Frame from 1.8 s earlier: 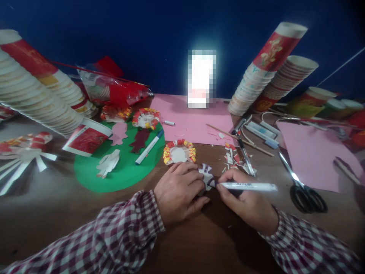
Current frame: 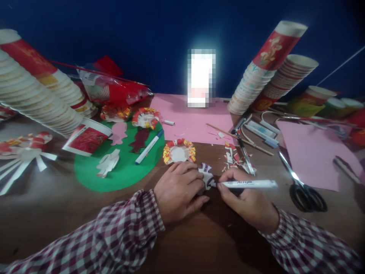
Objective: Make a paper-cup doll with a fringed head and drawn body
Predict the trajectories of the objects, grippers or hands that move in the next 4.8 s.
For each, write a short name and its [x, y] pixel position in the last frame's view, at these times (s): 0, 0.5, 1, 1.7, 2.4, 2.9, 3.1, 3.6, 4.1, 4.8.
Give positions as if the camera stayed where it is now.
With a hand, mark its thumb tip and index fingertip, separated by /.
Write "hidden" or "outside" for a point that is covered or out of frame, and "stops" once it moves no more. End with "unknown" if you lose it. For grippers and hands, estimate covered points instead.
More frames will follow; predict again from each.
white acrylic marker with purple tip: [246, 184] [247, 183] [249, 182] [258, 177] [255, 176] [251, 176] stops
right hand: [220, 183]/[223, 187] [222, 182]/[224, 187] [223, 180]/[226, 184] [233, 173]/[233, 176] [229, 174]/[231, 178] stops

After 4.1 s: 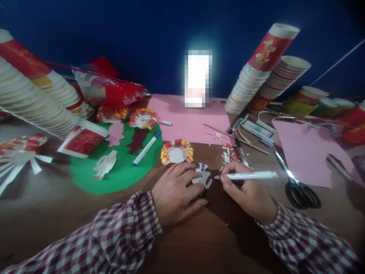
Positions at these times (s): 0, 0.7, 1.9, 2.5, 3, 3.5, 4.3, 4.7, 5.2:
right hand: [223, 175]/[225, 178] [224, 175]/[226, 178] [223, 177]/[225, 180] [222, 179]/[224, 183] [225, 175]/[227, 178] [222, 175]/[225, 179] [221, 181]/[223, 184] [220, 182]/[222, 185] [220, 184]/[221, 187]

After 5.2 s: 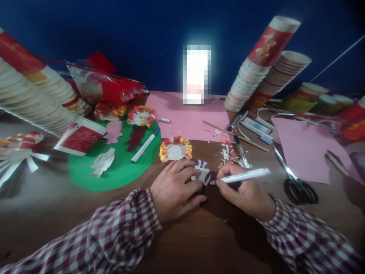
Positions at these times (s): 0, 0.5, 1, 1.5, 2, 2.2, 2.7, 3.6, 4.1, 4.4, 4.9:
white acrylic marker with purple tip: [241, 177] [246, 173] [249, 194] [247, 193] [246, 192] [245, 192] [244, 192] [249, 190] [248, 185] [244, 184] [243, 185]
right hand: [219, 180]/[220, 184] [226, 177]/[224, 176] [222, 188]/[224, 190] [220, 189]/[221, 190] [219, 188]/[221, 190] [219, 188]/[221, 190] [218, 187]/[220, 189] [220, 186]/[222, 188] [221, 181]/[225, 187] [218, 181]/[222, 187] [217, 182]/[222, 189]

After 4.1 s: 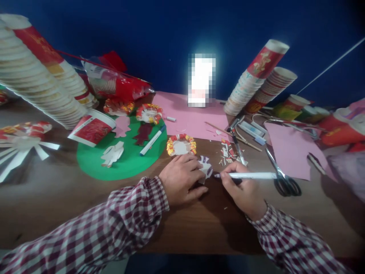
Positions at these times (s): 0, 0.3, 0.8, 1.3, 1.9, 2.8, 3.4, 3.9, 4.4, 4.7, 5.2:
white acrylic marker with purple tip: [246, 176] [242, 175] [242, 176] [245, 176] [242, 177] [241, 177] [240, 178] [239, 178] [239, 179] stops
right hand: [223, 173]/[226, 178] [220, 173]/[223, 178] [220, 174]/[223, 180] [221, 173]/[224, 178] [218, 174]/[222, 179] [217, 175]/[220, 180] [215, 176]/[219, 181] [215, 177]/[218, 182] [214, 178]/[217, 183] stops

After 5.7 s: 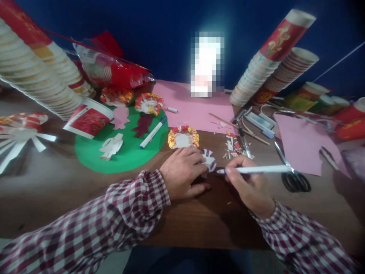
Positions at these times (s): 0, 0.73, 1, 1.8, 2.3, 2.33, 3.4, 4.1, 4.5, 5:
white acrylic marker with purple tip: [254, 170] [245, 182] [244, 181] [249, 171] [235, 172] [237, 175] [254, 221] [258, 219] [258, 217] [294, 189]
white paper doll body with purple markings: [208, 162] [209, 163] [208, 162] [215, 172] [212, 174] [212, 174] [212, 183] [212, 176] [210, 165] [212, 163]
left hand: [211, 187]/[207, 173] [209, 186]/[206, 174] [210, 187]/[206, 173] [210, 199]/[209, 184] [167, 219]/[173, 207] [168, 220]/[174, 208] [219, 212]/[218, 186] [221, 208]/[216, 182] [219, 189]/[213, 170] [215, 178]/[213, 166]
right hand: [225, 168]/[228, 174] [219, 180]/[222, 182] [218, 180]/[221, 181] [233, 156]/[226, 147] [226, 163]/[215, 154] [229, 166]/[217, 157] [243, 203]/[232, 186] [243, 201]/[236, 185] [244, 199]/[236, 183] [263, 177]/[250, 167]

